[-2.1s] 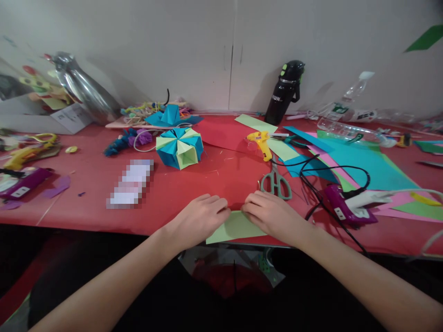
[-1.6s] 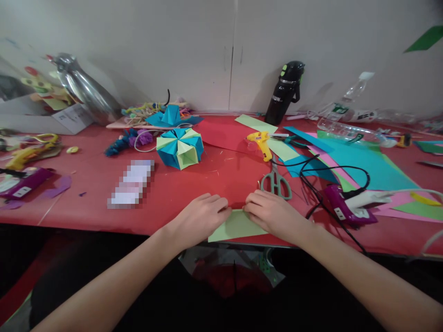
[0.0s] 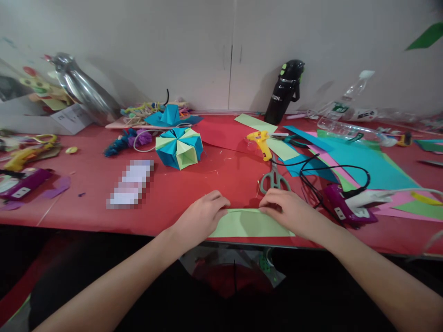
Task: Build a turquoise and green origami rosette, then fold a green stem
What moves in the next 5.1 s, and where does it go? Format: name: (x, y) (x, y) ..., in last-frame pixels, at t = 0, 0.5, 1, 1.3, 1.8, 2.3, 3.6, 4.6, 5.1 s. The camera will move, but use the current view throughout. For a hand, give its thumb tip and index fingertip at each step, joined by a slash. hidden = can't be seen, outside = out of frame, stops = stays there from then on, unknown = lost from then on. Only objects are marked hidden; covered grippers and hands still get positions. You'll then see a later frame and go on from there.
light green paper strip: (249, 223) (245, 223) (245, 223) (246, 223) (246, 224) (244, 225) (243, 226) (242, 225) (243, 238)
left hand: (226, 208)/(228, 210) (218, 208)/(223, 214) (208, 213)/(219, 217) (211, 215)/(222, 218) (217, 219)/(218, 225) (220, 220)/(218, 226) (213, 215)/(221, 217) (227, 221)/(230, 222) (229, 230)/(229, 233)
right hand: (261, 207)/(262, 213) (263, 210)/(263, 215) (280, 211)/(265, 210) (290, 214)/(268, 212) (271, 212)/(269, 216) (265, 214)/(265, 219) (257, 218)/(260, 221) (249, 219)/(251, 224) (247, 234)/(258, 241)

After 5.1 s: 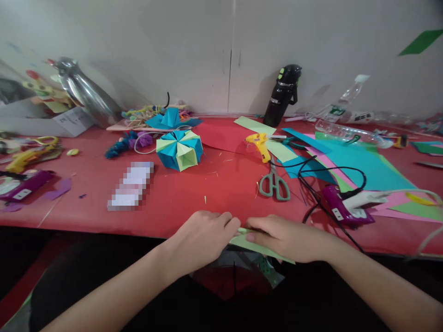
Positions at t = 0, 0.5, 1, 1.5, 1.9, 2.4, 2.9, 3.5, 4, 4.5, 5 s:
light green paper strip: (242, 239) (236, 222) (224, 204) (214, 204) (212, 206) (207, 200) (203, 201) (204, 206) (220, 209) (232, 195) (235, 197)
left hand: (228, 231)/(228, 234) (229, 223)/(227, 224) (222, 166)/(223, 178) (237, 185)/(213, 217) (240, 195)/(221, 213) (233, 196)/(219, 212) (226, 201)/(220, 210) (229, 207)/(225, 209) (219, 194)/(219, 207) (229, 192)/(222, 198) (236, 196)/(232, 192)
right hand: (246, 234)/(257, 241) (241, 228)/(243, 230) (231, 206)/(232, 222) (229, 217)/(228, 208) (253, 211)/(250, 202) (245, 224)/(234, 220) (241, 211)/(240, 215) (241, 208)/(239, 208) (258, 177)/(260, 180) (249, 189)/(254, 179) (243, 195)/(249, 183)

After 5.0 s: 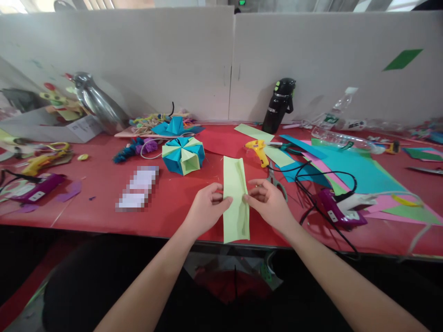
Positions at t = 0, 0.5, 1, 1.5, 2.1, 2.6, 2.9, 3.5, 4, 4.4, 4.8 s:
light green paper strip: (235, 199) (234, 205) (240, 222) (239, 221) (235, 215) (235, 220) (235, 219) (231, 215) (234, 191) (231, 206) (231, 205)
left hand: (236, 198)/(233, 194) (226, 198)/(210, 165) (222, 200)/(227, 203) (226, 209)/(224, 207) (217, 201)/(224, 207) (211, 203)/(213, 211) (210, 203)/(211, 210) (212, 203)/(207, 212) (201, 190)/(210, 189) (206, 215)/(213, 215) (221, 217)/(226, 220)
right hand: (243, 197)/(249, 186) (245, 195)/(244, 192) (242, 207)/(239, 207) (243, 205)/(242, 212) (249, 203)/(244, 207) (252, 205)/(255, 212) (252, 206)/(264, 211) (254, 201)/(258, 207) (265, 191)/(261, 193) (260, 213)/(261, 219) (258, 216)/(249, 215)

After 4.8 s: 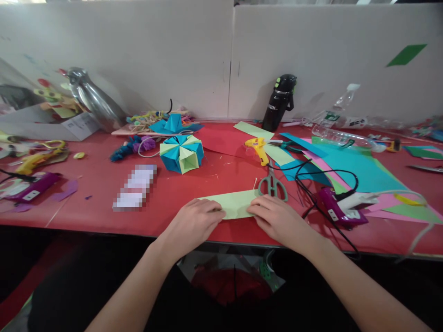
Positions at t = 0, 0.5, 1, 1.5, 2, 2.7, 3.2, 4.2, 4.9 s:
left hand: (219, 217)/(225, 219) (223, 219)/(224, 222) (220, 215)/(222, 220) (215, 216)/(213, 221) (199, 218)/(207, 218) (204, 211)/(208, 216) (211, 215)/(211, 221) (224, 219)/(222, 222) (213, 215)/(211, 220)
right hand: (257, 215)/(248, 215) (240, 218)/(238, 218) (235, 217)/(239, 220) (237, 215)/(240, 219) (238, 213)/(242, 218) (238, 215)/(242, 218) (237, 220)/(244, 221) (239, 217)/(243, 219) (239, 216)/(241, 214)

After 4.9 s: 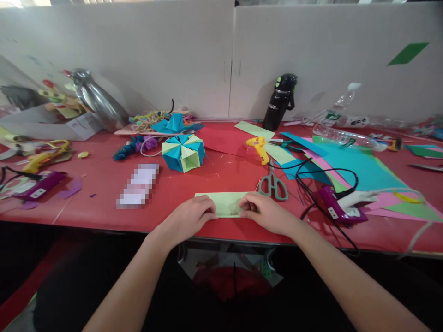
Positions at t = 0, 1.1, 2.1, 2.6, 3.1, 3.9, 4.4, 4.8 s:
left hand: (215, 212)/(212, 218) (209, 222)/(206, 217) (203, 211)/(203, 218) (200, 210)/(211, 215) (201, 209)/(212, 215) (209, 214)/(208, 217) (213, 214)/(210, 217) (212, 212)/(210, 217)
right hand: (240, 213)/(242, 211) (253, 224)/(259, 216) (255, 212)/(260, 216) (255, 212)/(260, 215) (254, 216)/(258, 216) (256, 213)/(262, 216) stops

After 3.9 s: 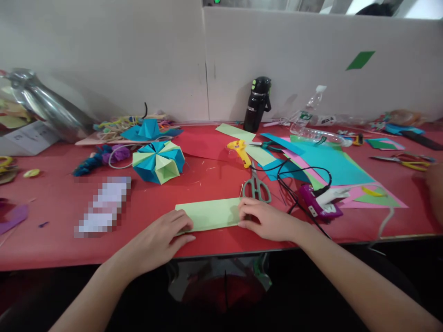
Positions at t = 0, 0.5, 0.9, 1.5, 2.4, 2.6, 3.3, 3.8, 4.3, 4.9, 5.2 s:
left hand: (189, 233)/(189, 235) (194, 231)/(191, 235) (193, 230)/(191, 235) (200, 232)/(193, 233) (214, 227)/(205, 227) (209, 228)/(204, 227) (230, 263)/(233, 236) (218, 246)/(225, 235) (226, 233)/(221, 234) (224, 229)/(222, 232) (224, 229)/(222, 231)
right hand: (240, 224)/(246, 227) (242, 225)/(248, 227) (243, 225)/(248, 227) (242, 224)/(243, 224) (231, 225)/(238, 223) (235, 224)/(236, 225) (238, 227)/(240, 229) (235, 232)/(238, 233) (236, 230)/(238, 230) (245, 225)/(244, 226) (246, 227)/(251, 228)

